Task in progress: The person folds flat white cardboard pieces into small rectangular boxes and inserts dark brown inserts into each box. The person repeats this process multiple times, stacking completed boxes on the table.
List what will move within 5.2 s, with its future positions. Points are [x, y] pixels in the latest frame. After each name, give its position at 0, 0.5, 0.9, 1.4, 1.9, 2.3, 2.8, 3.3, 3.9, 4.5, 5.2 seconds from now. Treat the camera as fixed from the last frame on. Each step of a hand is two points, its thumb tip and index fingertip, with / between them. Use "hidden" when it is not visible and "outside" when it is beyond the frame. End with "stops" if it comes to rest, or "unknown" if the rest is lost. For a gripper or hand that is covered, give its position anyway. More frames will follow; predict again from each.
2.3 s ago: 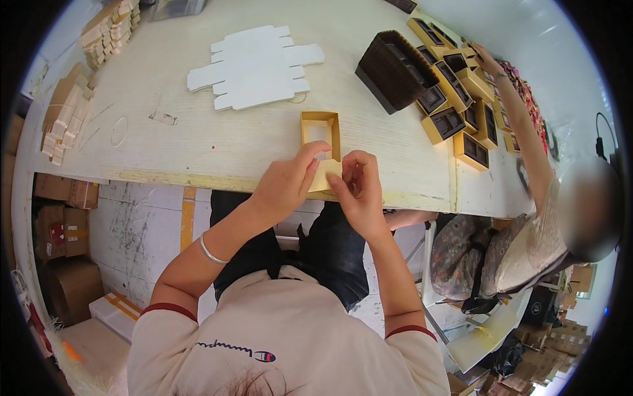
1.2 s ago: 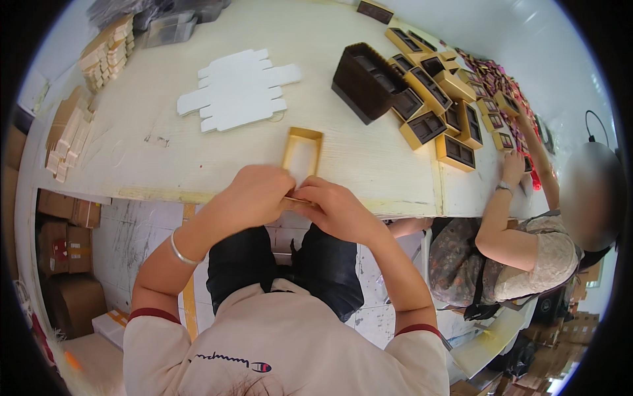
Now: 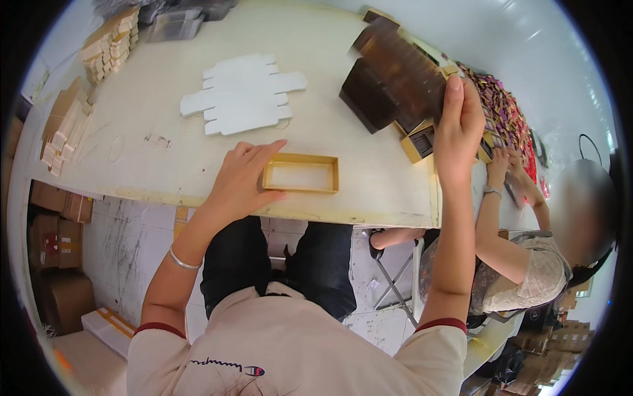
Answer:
gold and white cardboard box: [301, 174] [327, 192] [322, 191] [321, 193] [316, 182] [317, 183] [344, 195] [472, 73] hidden hidden hidden
dark brown plastic insert: [401, 67] [328, 190] [349, 189] [325, 189] [316, 180] [317, 179] [344, 193] hidden hidden hidden hidden
gold and white cardboard box: [242, 93] [242, 93] [242, 93] [242, 93] [242, 93] [242, 93] [242, 93] [239, 89] [307, 184] [310, 181] [299, 204]
left hand: [277, 195]/[281, 142] [307, 212]/[313, 163] [302, 210]/[312, 156] [298, 207]/[318, 166] [320, 220]/[328, 168] [318, 214]/[326, 167] [275, 184]/[272, 155] [227, 127]/[227, 117] [294, 216]/[295, 207] [295, 199]/[293, 187] [297, 181]/[308, 173]
right hand: [436, 78]/[428, 99] [354, 158]/[352, 164] [374, 213]/[371, 189] [354, 216]/[343, 193] [337, 212]/[329, 193] [326, 224]/[328, 194] [362, 222]/[368, 193] [402, 168]/[416, 138] [315, 232]/[313, 217] [317, 204]/[316, 195] [319, 245]/[318, 229]

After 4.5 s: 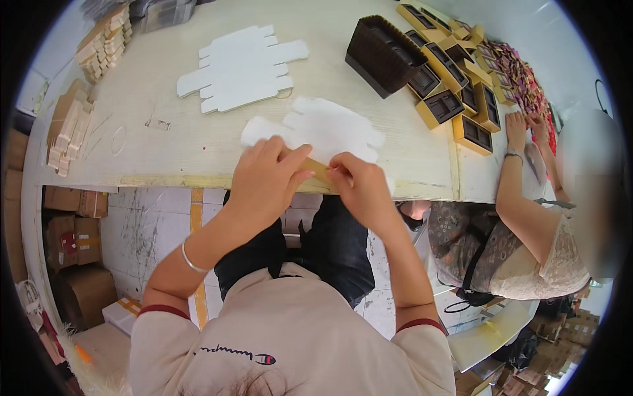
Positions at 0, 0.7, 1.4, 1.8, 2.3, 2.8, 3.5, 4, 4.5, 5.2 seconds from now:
gold and white cardboard box: [318, 150] [308, 176] [312, 168] [318, 153] [323, 170] [328, 158] [329, 153] [329, 148] stops
left hand: [304, 171]/[301, 158] [306, 152]/[317, 142] [305, 163]/[310, 156] [312, 194]/[299, 171] [295, 214]/[295, 198] [332, 196]/[330, 178] [322, 192]/[326, 167] [326, 166]/[326, 168] [324, 170]/[326, 152] [317, 190]/[315, 184]
right hand: [328, 175]/[327, 165] [332, 219]/[330, 203] [315, 176]/[319, 171] [357, 179]/[349, 161] [323, 214]/[327, 200] [335, 197]/[337, 188] [344, 204]/[334, 180] [338, 188]/[340, 177] [336, 192]/[335, 167] [337, 198]/[331, 185]

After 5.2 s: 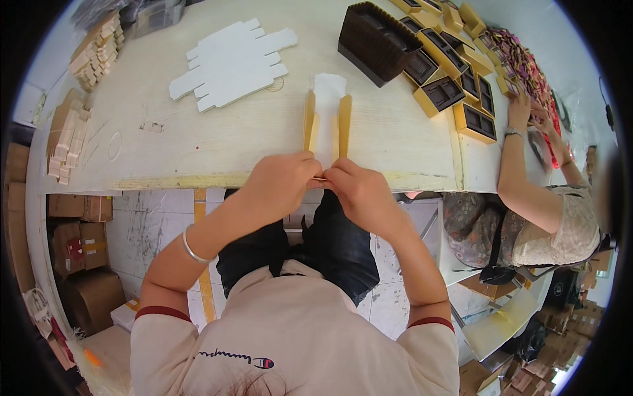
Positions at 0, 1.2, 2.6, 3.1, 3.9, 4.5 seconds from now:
gold and white cardboard box: [325, 139] [315, 167] [310, 128] [311, 119] [315, 141] [327, 144]
left hand: [313, 184]/[310, 178] [298, 214]/[300, 190] [307, 152]/[311, 132] [299, 160]/[299, 154] [288, 155]/[304, 112] [312, 167]/[309, 119]
right hand: [334, 192]/[326, 179] [324, 198]/[335, 196] [323, 160]/[326, 145] [318, 161]/[321, 159] [385, 88]/[384, 73] [400, 50]/[403, 52]

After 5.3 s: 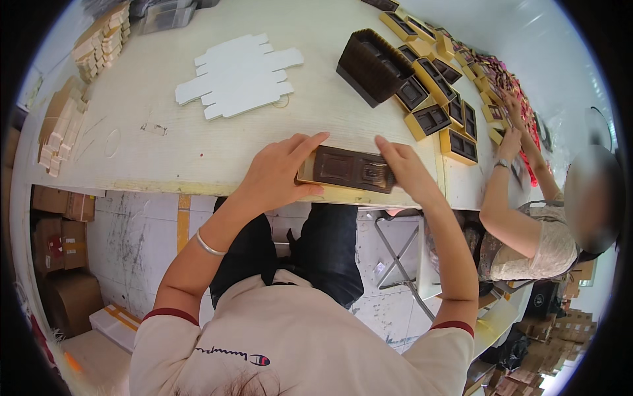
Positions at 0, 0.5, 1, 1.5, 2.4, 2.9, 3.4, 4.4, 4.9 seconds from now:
dark brown plastic insert: [352, 169] [333, 163] [333, 160] [323, 163] hidden hidden hidden hidden hidden
gold and white cardboard box: [239, 75] [239, 75] [239, 75] [239, 75] [246, 68] [313, 151] [315, 149] [293, 190] [300, 182]
left hand: [319, 192]/[326, 141] [321, 194]/[334, 141] [330, 188]/[334, 141] [312, 190]/[314, 143] [225, 106]/[228, 97] [295, 206]/[301, 197] [306, 175]/[309, 156] [283, 164]/[295, 143] [299, 159]/[315, 143]
right hand: [375, 134]/[382, 164] [353, 197]/[345, 173] [345, 197]/[347, 171] [323, 203]/[330, 174] [420, 388]/[409, 361] outside [337, 184]/[338, 164] [337, 229]/[331, 205] [309, 210]/[310, 194]

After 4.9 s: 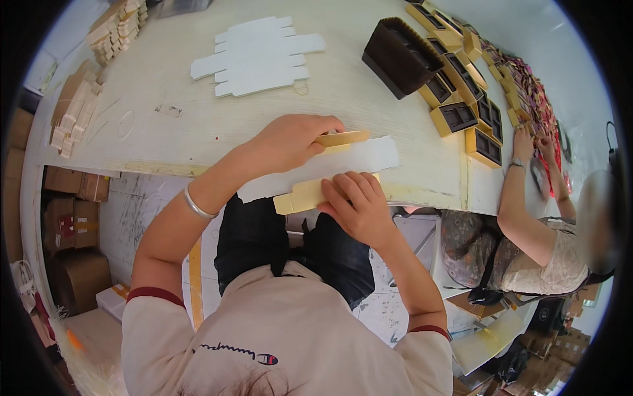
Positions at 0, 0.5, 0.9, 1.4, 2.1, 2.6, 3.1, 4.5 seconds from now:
gold and white cardboard box: [318, 172] [322, 167] [323, 153] [330, 155] [325, 149] [324, 145] [324, 144] [328, 166]
left hand: [319, 148]/[337, 132] [316, 155]/[333, 145] [291, 186]/[306, 171] [320, 196]/[325, 178] [320, 186]/[329, 172] [314, 175]/[320, 155] [319, 171]/[321, 150] [300, 173]/[312, 165]
right hand: [326, 202]/[329, 185] [321, 180]/[324, 175] [341, 186]/[333, 178] [331, 195]/[338, 189] [334, 209]/[331, 188] [329, 185]/[332, 176] [327, 190]/[332, 177] [359, 204]/[348, 188]

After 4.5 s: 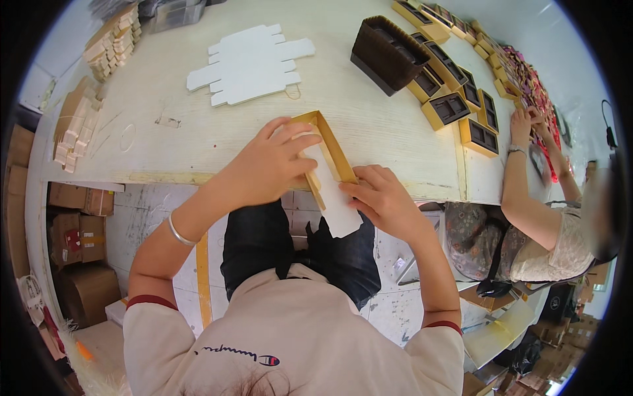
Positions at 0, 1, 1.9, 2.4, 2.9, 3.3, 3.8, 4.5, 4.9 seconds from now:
gold and white cardboard box: [322, 166] [315, 152] [315, 144] [314, 141] [314, 141] [310, 145] [316, 150] [318, 148] [321, 144]
left hand: [296, 175]/[308, 166] [316, 189]/[313, 182] [312, 162]/[313, 155] [307, 182]/[304, 176] [300, 114]/[299, 105] [299, 118]/[298, 110] [286, 120]/[281, 115] [293, 125]/[283, 120] [294, 153]/[314, 101]
right hand: [356, 201]/[345, 186] [329, 202]/[324, 190] [325, 183]/[322, 168] [329, 181]/[325, 177] [339, 180]/[330, 179] [332, 173]/[326, 165] [323, 116]/[314, 114] [309, 117]/[308, 115] [405, 68]/[415, 67]

